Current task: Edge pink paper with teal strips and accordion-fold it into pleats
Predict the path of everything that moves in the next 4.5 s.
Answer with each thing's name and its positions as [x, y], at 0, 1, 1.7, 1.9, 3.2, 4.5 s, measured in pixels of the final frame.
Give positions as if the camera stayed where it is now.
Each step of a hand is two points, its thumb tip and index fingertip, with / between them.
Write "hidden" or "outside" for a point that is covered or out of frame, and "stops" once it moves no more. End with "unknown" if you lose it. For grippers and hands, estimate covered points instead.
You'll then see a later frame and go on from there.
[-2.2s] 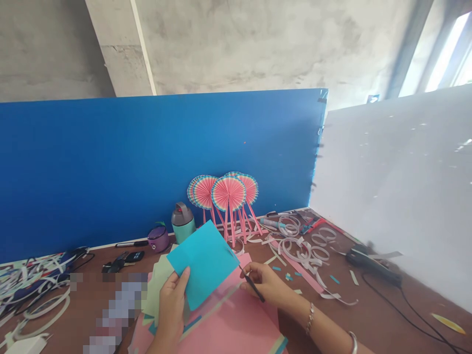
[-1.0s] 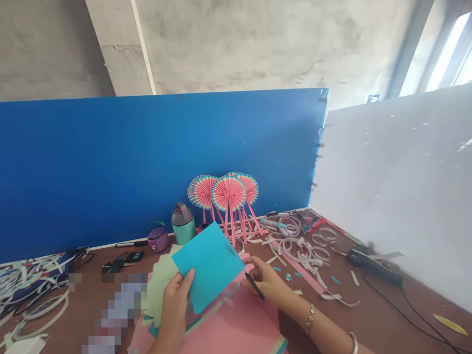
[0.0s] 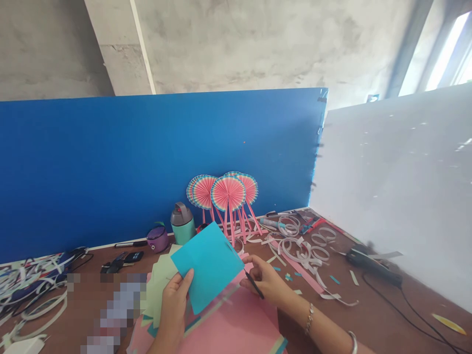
teal paper sheet: [208, 266] [213, 270] [214, 272] [215, 272] [216, 273] [222, 279]
left hand: [195, 267]/[194, 265] [199, 271]/[199, 266] [200, 271]/[200, 265] [200, 271]/[200, 265] [201, 272]/[202, 266] [207, 275]/[211, 270]
right hand: [242, 283]/[241, 268] [240, 281]/[240, 263] [245, 282]/[242, 259] [246, 282]/[242, 260] [245, 280]/[243, 258] [246, 277]/[246, 261]

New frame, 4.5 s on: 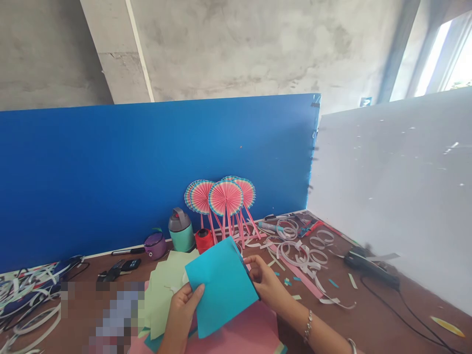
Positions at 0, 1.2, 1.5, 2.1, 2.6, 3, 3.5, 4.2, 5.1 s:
teal paper sheet: [221, 285] [223, 290] [197, 268] stops
black-handled scissors: [249, 275] [250, 278] [247, 279] [243, 285] stops
left hand: [205, 282]/[209, 277] [207, 283]/[210, 278] [187, 273]/[186, 273] [186, 274]/[186, 275] [184, 275]/[186, 277] [185, 276]/[187, 276] [184, 275]/[185, 275] [187, 274]/[186, 274] [189, 273]/[189, 274]
right hand: [245, 283]/[245, 266] [244, 277]/[246, 265] [240, 287]/[244, 275] [238, 299]/[240, 283] [238, 298]/[240, 283] [237, 298]/[241, 284] [237, 297]/[241, 282] [236, 298]/[237, 289] [238, 295]/[239, 290]

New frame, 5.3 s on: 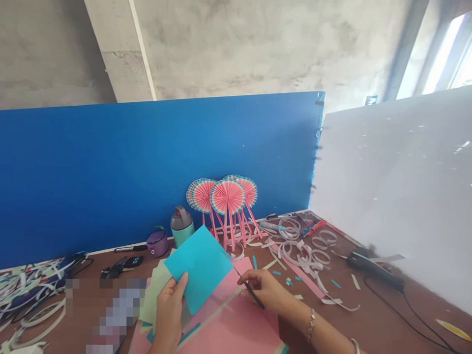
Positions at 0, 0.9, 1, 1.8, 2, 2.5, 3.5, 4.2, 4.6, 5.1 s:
teal paper sheet: [199, 267] [209, 273] [209, 273] [209, 273] [209, 274] [217, 282] [218, 281] [219, 284] [221, 285] [224, 288]
left hand: [191, 271]/[190, 272] [198, 276]/[198, 273] [197, 275]/[198, 272] [197, 275]/[198, 271] [198, 275]/[199, 272] [205, 279]/[207, 276] [207, 279]/[210, 276] [209, 284]/[214, 278] stops
right hand: [239, 297]/[239, 288] [243, 291]/[241, 270] [243, 291]/[241, 270] [243, 291]/[241, 270] [243, 293]/[241, 272] [243, 285]/[241, 266] [247, 288]/[241, 265] [244, 284]/[242, 264] stops

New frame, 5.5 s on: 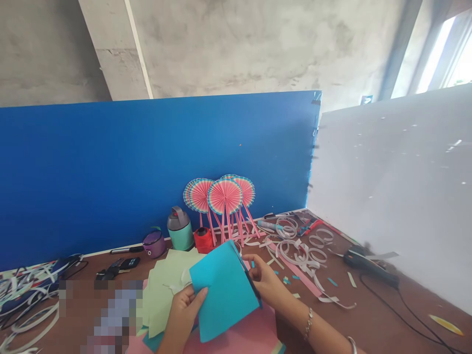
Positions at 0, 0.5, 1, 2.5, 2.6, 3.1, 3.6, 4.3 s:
teal paper sheet: [223, 290] [224, 291] [224, 292] [208, 278] [209, 278] [222, 281] [271, 242] [272, 244]
black-handled scissors: [249, 277] [250, 278] [251, 279] [251, 281] [252, 280] [242, 266] stops
left hand: [208, 287]/[213, 281] [210, 288]/[215, 284] [210, 287]/[214, 283] [195, 277]/[197, 271] [196, 277]/[196, 271] [205, 283]/[210, 277] [223, 309]/[229, 308] outside/[249, 348]
right hand: [243, 282]/[241, 262] [242, 282]/[241, 262] [243, 281]/[242, 262] [256, 289]/[251, 279] [255, 287]/[251, 279] [246, 273]/[250, 275] [289, 245]/[290, 236] [262, 269]/[260, 273]

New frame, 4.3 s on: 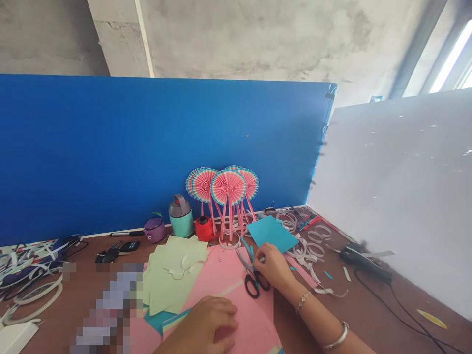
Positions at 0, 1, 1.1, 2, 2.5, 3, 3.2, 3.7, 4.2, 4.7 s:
thin teal paper strip: [250, 253] [212, 284] [209, 285] [217, 289] [219, 291] [219, 292] [220, 290] [219, 290] [216, 291] [214, 290]
left hand: [234, 341]/[245, 330] [192, 295]/[191, 304] [190, 295]/[187, 305] [198, 301]/[199, 298] [197, 301]/[202, 292] [195, 303]/[203, 293] [193, 303]/[202, 294] [198, 302]/[203, 302] [197, 301]/[204, 300] [194, 316]/[205, 297]
right hand: [260, 259]/[259, 263] [235, 280]/[235, 283] [233, 280]/[233, 283] [246, 278]/[237, 281] [247, 280]/[237, 276] [246, 279]/[236, 275] [245, 278]/[236, 276] [244, 275]/[241, 282] [227, 291]/[226, 294] [228, 286]/[229, 292]

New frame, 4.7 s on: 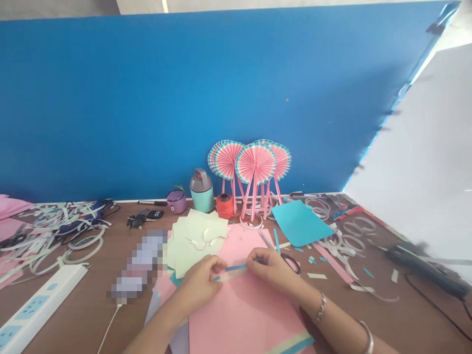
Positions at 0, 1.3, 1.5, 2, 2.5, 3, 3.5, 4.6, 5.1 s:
thin teal paper strip: [235, 267] [231, 274] stops

